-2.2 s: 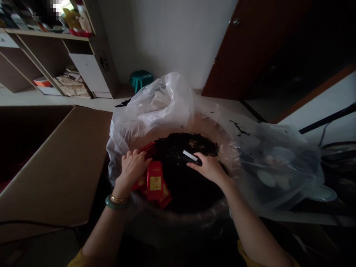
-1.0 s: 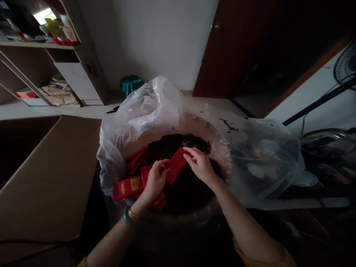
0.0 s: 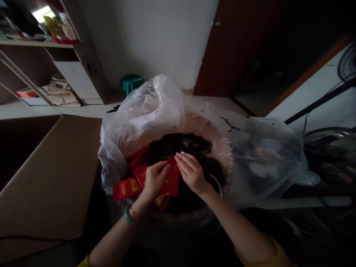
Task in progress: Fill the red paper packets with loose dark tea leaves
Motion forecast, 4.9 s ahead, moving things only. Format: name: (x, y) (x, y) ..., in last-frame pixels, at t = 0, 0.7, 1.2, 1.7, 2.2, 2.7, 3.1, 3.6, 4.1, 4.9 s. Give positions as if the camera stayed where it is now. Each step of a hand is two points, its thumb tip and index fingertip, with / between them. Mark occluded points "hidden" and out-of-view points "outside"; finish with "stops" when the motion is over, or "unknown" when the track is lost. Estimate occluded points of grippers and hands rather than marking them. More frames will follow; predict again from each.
red paper tea packet: (171, 177) (175, 163) (177, 157) (175, 162) (177, 168) (179, 168) (165, 162) (159, 161) stops
left hand: (170, 165)/(172, 162) (172, 167)/(173, 161) (168, 157)/(169, 155) (166, 152)/(169, 155) (171, 155)/(171, 161) (178, 171)/(180, 156) (170, 167)/(163, 156) (167, 165)/(157, 155) stops
right hand: (180, 164)/(172, 156) (178, 164)/(179, 169) (180, 161)/(178, 161) (181, 162)/(176, 160) (183, 165)/(175, 165) (180, 163)/(170, 163) (184, 165)/(181, 166) (173, 181)/(166, 177) (172, 195)/(163, 183) (180, 175)/(171, 173)

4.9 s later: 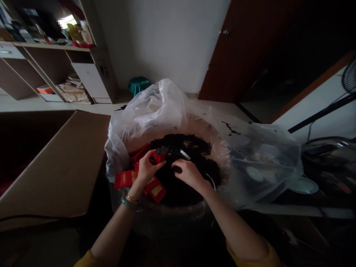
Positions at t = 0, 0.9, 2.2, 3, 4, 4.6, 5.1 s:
red paper tea packet: (159, 156) (170, 161) (170, 161) (160, 156) (170, 159) stops
left hand: (165, 161)/(157, 151) (173, 166)/(171, 156) (173, 165)/(171, 156) (166, 159)/(160, 150) (174, 164)/(172, 154) (171, 164)/(172, 155) (175, 165)/(169, 152)
right hand: (177, 171)/(169, 168) (182, 164)/(174, 162) (177, 160)/(171, 158) (173, 176)/(166, 162) (178, 160)/(175, 150) (172, 163)/(168, 153) (181, 155)/(173, 151)

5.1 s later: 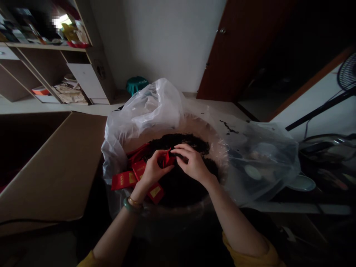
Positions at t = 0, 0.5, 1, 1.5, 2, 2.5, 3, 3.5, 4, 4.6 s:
red paper tea packet: (168, 159) (168, 160) (173, 162) (171, 166) (174, 170) (173, 173) (166, 170) (170, 176) (171, 178) (171, 179)
left hand: (172, 165)/(167, 153) (170, 166)/(167, 159) (172, 166)/(170, 166) (169, 160)/(169, 165) (174, 164)/(172, 161) (183, 172)/(181, 169) (175, 165)/(174, 161) (181, 172)/(178, 173) (182, 174)/(179, 173) (173, 161)/(172, 160)
right hand: (179, 156)/(171, 152) (172, 159)/(173, 163) (174, 160)/(174, 164) (177, 156)/(176, 158) (175, 154)/(173, 156) (177, 151)/(174, 153) (182, 163)/(184, 158) (177, 166)/(174, 156) (177, 164)/(173, 157) (177, 165)/(173, 158)

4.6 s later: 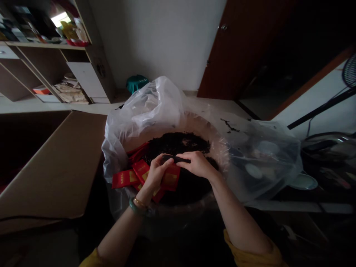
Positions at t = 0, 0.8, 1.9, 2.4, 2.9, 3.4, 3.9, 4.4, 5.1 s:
black handheld heat sealer: (177, 159) (184, 152) (181, 155) stops
red paper tea packet: (171, 177) (170, 171) (160, 173) (152, 182) (155, 185) (163, 188) stops
red paper tea packet: hidden hidden hidden (139, 149) (138, 150) (159, 144) (167, 155) (167, 154) (166, 149)
left hand: (174, 159)/(173, 158) (178, 162)/(174, 158) (149, 149)/(151, 149) (138, 155)/(137, 155) (132, 153)/(133, 154) (147, 148)/(148, 147) (161, 159)/(161, 158) (157, 157)/(158, 153) (141, 148)/(145, 146)
right hand: (177, 163)/(173, 157) (181, 154)/(178, 149) (169, 161)/(170, 162) (162, 173)/(159, 165) (164, 175)/(158, 167) (178, 152)/(178, 141) (183, 151)/(179, 148) (183, 151)/(179, 149) (175, 164)/(173, 167)

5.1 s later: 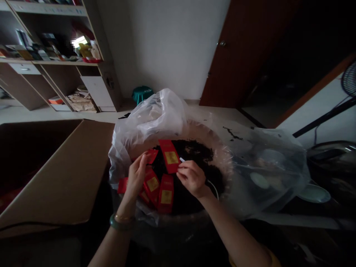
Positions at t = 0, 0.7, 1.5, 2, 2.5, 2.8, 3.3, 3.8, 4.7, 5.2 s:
red paper tea packet: (170, 156) (174, 173) (172, 162) (176, 166) (172, 164) (179, 168) (174, 161) (174, 161) (173, 158) (171, 159)
red paper tea packet: (150, 157) (152, 150) stops
left hand: (146, 154)/(150, 153) (174, 165)/(177, 164) (167, 164)/(170, 160) (168, 164)/(171, 158) (165, 161)/(158, 149) (172, 170)/(179, 158) (174, 165)/(173, 154) (175, 166)/(173, 155) (174, 163)/(171, 152) (173, 164)/(170, 152)
right hand: (178, 170)/(176, 173) (182, 163)/(178, 152) (179, 166)/(178, 163) (179, 163)/(175, 169) (180, 161)/(170, 162) (182, 159)/(170, 165) (193, 157)/(191, 148) (193, 165)/(185, 156) (182, 149)/(180, 144) (178, 155)/(171, 152)

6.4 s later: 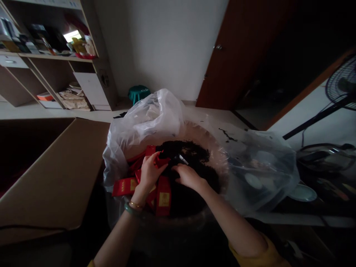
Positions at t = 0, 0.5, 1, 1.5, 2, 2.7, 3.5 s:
red paper tea packet: (161, 161) (162, 161) (157, 159) (159, 157) (161, 158) (160, 161) (170, 162)
left hand: (164, 164)/(159, 152) (165, 164)/(161, 152) (159, 162)/(156, 151) (163, 162)/(158, 150) (165, 162)/(160, 150) (160, 163)/(158, 148) (174, 169)/(169, 154)
right hand: (177, 181)/(171, 170) (180, 168)/(173, 162) unknown

